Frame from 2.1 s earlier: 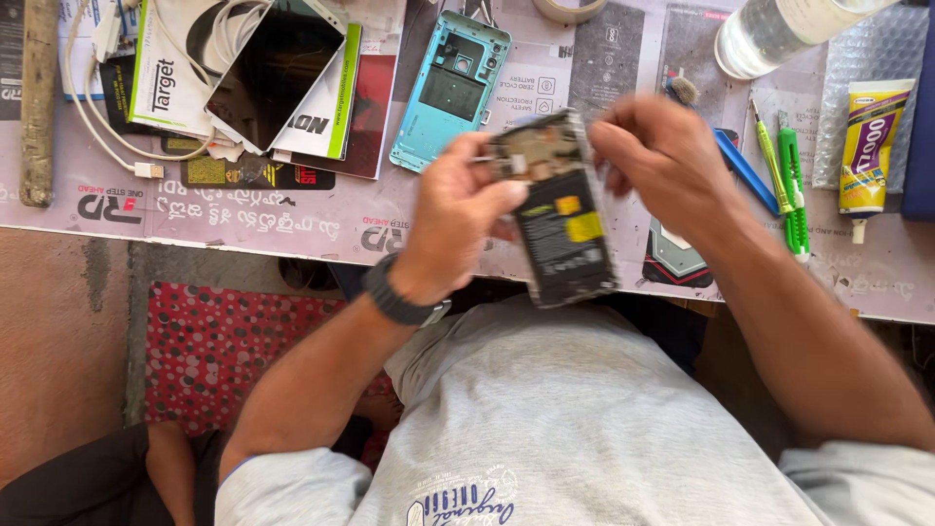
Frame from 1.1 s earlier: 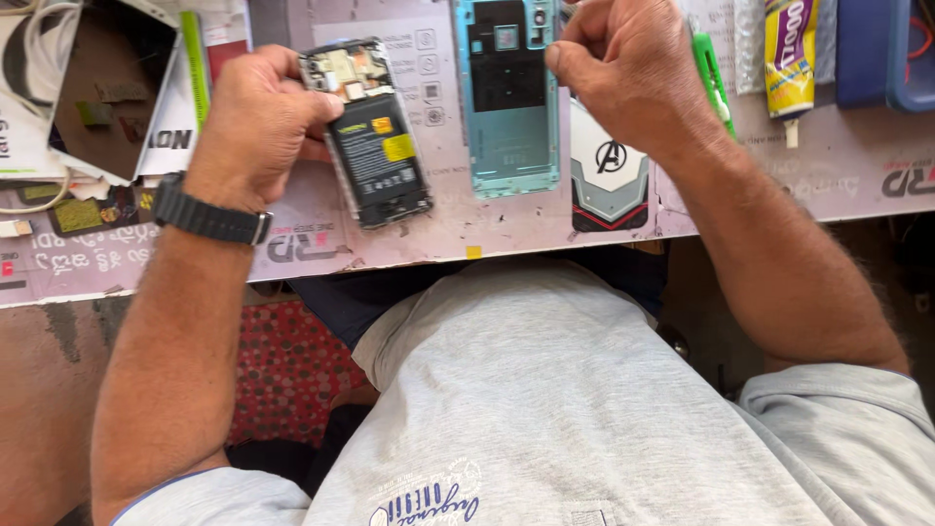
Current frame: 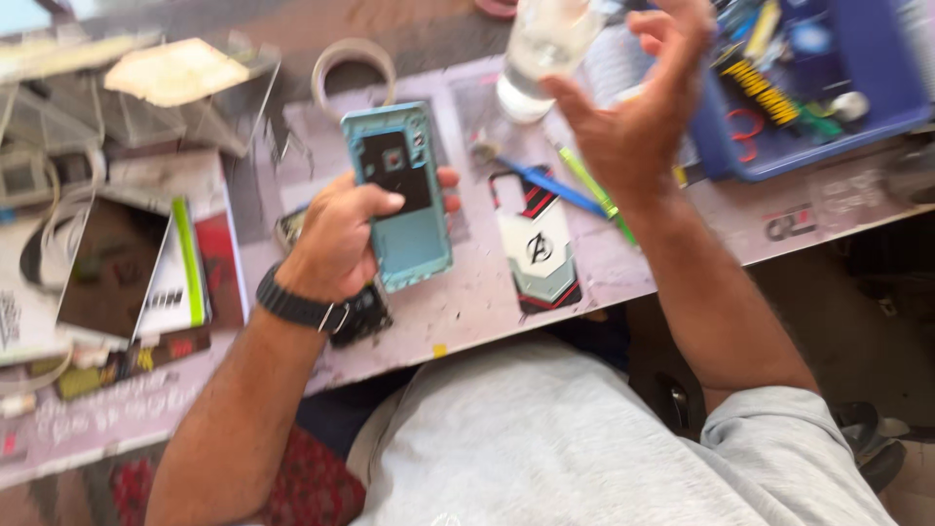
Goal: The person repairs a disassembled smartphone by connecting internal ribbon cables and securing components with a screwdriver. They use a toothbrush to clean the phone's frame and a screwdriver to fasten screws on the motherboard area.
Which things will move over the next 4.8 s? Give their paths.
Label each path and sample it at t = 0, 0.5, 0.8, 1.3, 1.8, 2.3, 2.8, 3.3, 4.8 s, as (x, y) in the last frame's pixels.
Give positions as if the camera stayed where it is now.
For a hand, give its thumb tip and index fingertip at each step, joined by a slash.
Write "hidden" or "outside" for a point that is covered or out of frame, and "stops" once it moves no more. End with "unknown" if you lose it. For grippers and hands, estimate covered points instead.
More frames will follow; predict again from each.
teal phone back frame: (397, 194) (365, 172) (350, 166) (189, 223) (213, 231) (137, 280) (282, 191) (397, 160) (313, 183)
clear spray bottle: (546, 51) (545, 211) (551, 232) (539, 215) (531, 189) (502, 253) (580, 143) (546, 90) (546, 90)
blue toothbrush: (548, 181) (548, 181) (548, 181) (548, 181) (548, 181) (548, 181) (548, 181) (548, 181) (501, 188)
left hand: (393, 190)/(432, 165) (343, 130)/(424, 146) (350, 137)/(435, 131) (362, 146)/(444, 126) (376, 150)/(459, 138) (344, 131)/(414, 115) (372, 133)/(446, 119) (372, 133)/(440, 117) (381, 141)/(459, 131)
right hand: (533, 82)/(632, 18) (594, 190)/(531, 90) (605, 209)/(517, 129) (497, 247)/(496, 134) (492, 218)/(491, 112) (476, 288)/(452, 203) (544, 158)/(581, 79) (638, 82)/(662, 56) (535, 194)/(513, 183)

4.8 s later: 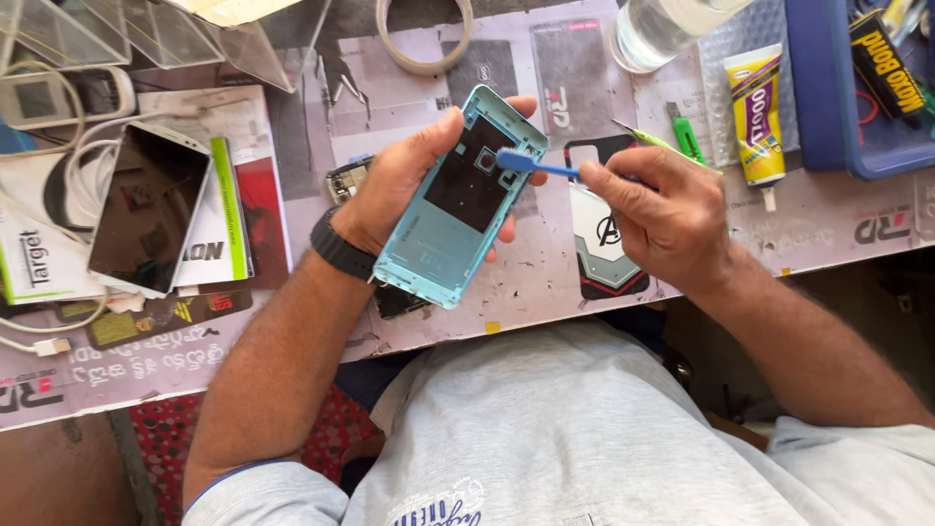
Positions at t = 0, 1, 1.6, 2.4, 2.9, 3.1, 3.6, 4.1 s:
teal phone back frame: (462, 196) (458, 202) (464, 162) (447, 164) (435, 150) (392, 155) (374, 151) (359, 147)
blue toothbrush: (567, 171) (530, 148) (475, 245) (549, 226) (528, 177) (486, 255) (471, 256) (462, 262)
left hand: (448, 109)/(529, 103) (432, 93)/(537, 109) (418, 89)/(507, 102) (373, 85)/(483, 103) (350, 130)/(460, 113) (305, 161)/(424, 114) (279, 190)/(412, 104) (269, 227)/(399, 102)
right hand: (604, 181)/(585, 168) (580, 156)/(552, 139) (531, 260)/(497, 239) (559, 249)/(561, 210) (531, 216)/(529, 178) (518, 268)/(505, 245) (511, 270)/(492, 249) (510, 272)/(481, 253)

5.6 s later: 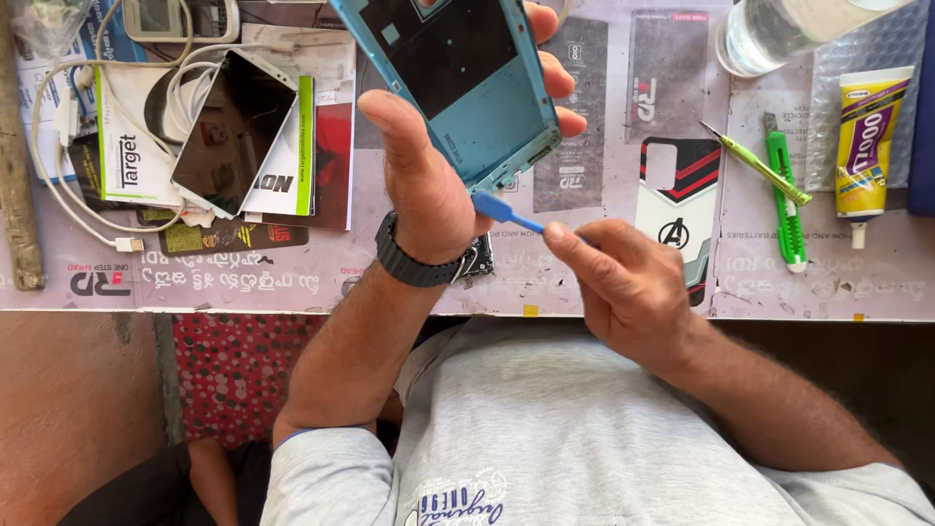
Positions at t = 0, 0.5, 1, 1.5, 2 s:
teal phone back frame: (460, 73) (461, 79) (484, 84) (507, 96) (498, 90)
blue toothbrush: (538, 228) (540, 219) (556, 214) (567, 200) (588, 186)
left hand: (367, 131)/(500, 32) (363, 131)/(505, 39) (376, 140)/(538, 47) (385, 139)/(547, 61) (370, 126)/(536, 54)
right hand: (574, 252)/(551, 229) (571, 247)/(552, 218) (599, 230)/(565, 207) (612, 194)/(572, 197) (622, 188)/(595, 186)

